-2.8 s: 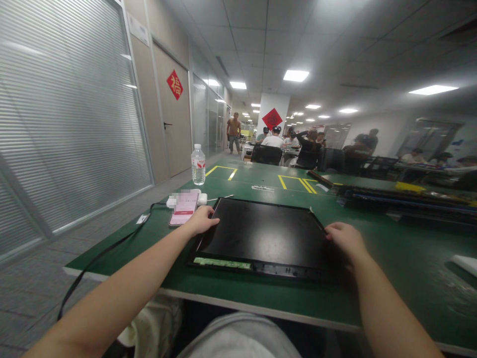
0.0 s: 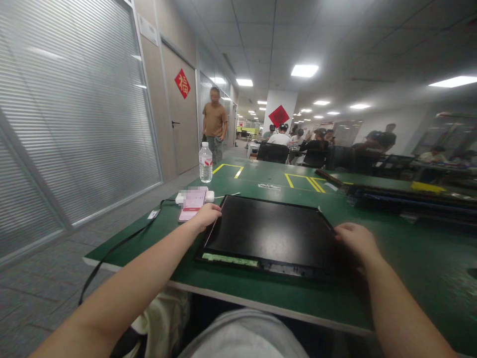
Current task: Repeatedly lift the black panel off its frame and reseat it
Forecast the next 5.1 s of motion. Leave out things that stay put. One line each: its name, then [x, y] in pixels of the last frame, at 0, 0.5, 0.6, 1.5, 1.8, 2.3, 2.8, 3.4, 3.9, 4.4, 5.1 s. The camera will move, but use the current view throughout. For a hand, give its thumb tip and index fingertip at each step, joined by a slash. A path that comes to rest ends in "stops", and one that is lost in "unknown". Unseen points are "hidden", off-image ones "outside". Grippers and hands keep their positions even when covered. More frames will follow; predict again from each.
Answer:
left hand: [222, 217]/[224, 214] [224, 216]/[224, 215] [225, 216]/[225, 213] [221, 256]/[240, 225] [218, 258]/[241, 225] [219, 254]/[243, 227] [226, 224]/[230, 214] [220, 215]/[225, 215] [219, 216]/[224, 215] [220, 213]/[224, 213] [219, 217]/[227, 212]

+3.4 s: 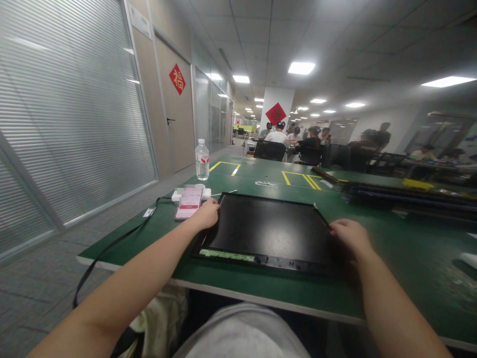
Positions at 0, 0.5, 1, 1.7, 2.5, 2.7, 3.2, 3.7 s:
left hand: [217, 212]/[222, 212] [216, 213]/[221, 212] [217, 210]/[221, 211] [216, 214]/[224, 210] [220, 209]/[224, 196] [219, 206]/[221, 195] [226, 201]/[221, 194] [227, 206]/[227, 203]

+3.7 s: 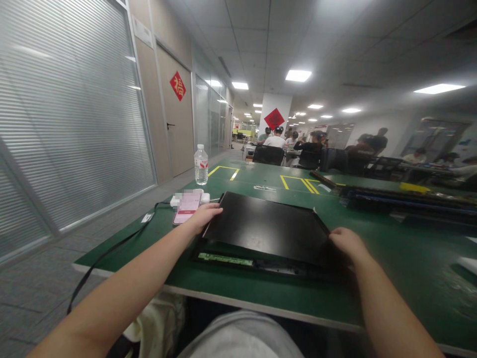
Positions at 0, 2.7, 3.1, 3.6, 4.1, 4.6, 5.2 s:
thin black panel: [269, 225] [348, 218] [343, 217] [339, 215] stops
left hand: [226, 211]/[226, 208] [231, 227]/[232, 220] stops
right hand: [331, 237]/[329, 237] [388, 231]/[393, 229] unknown

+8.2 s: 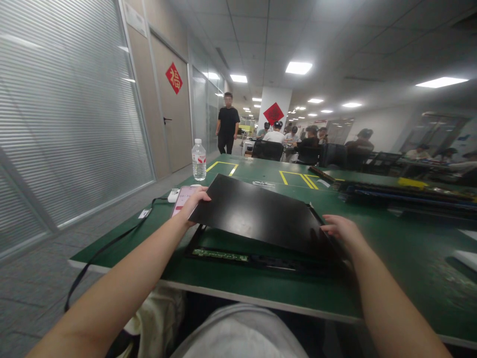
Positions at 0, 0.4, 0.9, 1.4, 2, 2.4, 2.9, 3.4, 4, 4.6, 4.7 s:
thin black panel: [262, 212] [264, 213] [265, 218] [265, 220] [266, 218] [267, 220] stops
left hand: [209, 199]/[210, 191] [211, 202]/[211, 193] [219, 206]/[216, 201] [220, 207]/[217, 204] [220, 206]/[217, 201] [224, 208]/[221, 204] stops
right hand: [327, 220]/[322, 218] [328, 219]/[324, 219] [328, 219]/[326, 220] [327, 221]/[325, 222] [331, 222]/[327, 223] [332, 223]/[329, 225] [330, 224]/[327, 227] stops

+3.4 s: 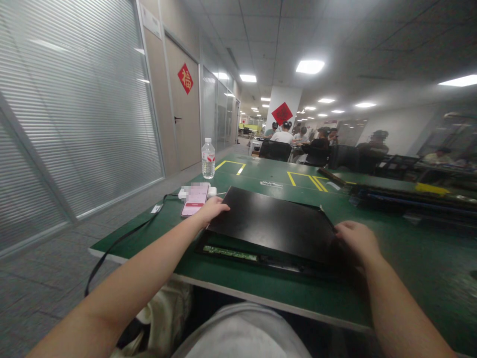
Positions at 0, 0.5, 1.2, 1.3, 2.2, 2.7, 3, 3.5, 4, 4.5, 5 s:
left hand: [234, 210]/[230, 206] [234, 210]/[229, 206] [232, 210]/[230, 206] [231, 210]/[231, 205] [231, 206]/[233, 199] [230, 214]/[227, 212] [227, 215]/[226, 214] [232, 218]/[223, 215] stops

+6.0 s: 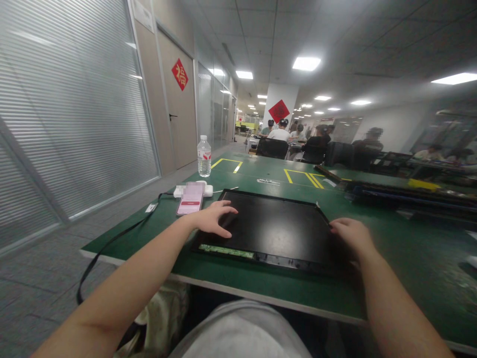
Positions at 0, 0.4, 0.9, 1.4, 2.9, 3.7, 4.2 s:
black frame with green strip: [265, 259] [265, 259] [265, 259] [265, 259] [271, 251] stops
left hand: [228, 237]/[236, 214] [219, 247]/[239, 218] [220, 247]/[242, 222] [232, 238]/[241, 220] [227, 203]/[227, 193] [230, 206]/[229, 195] [231, 206]/[232, 197]

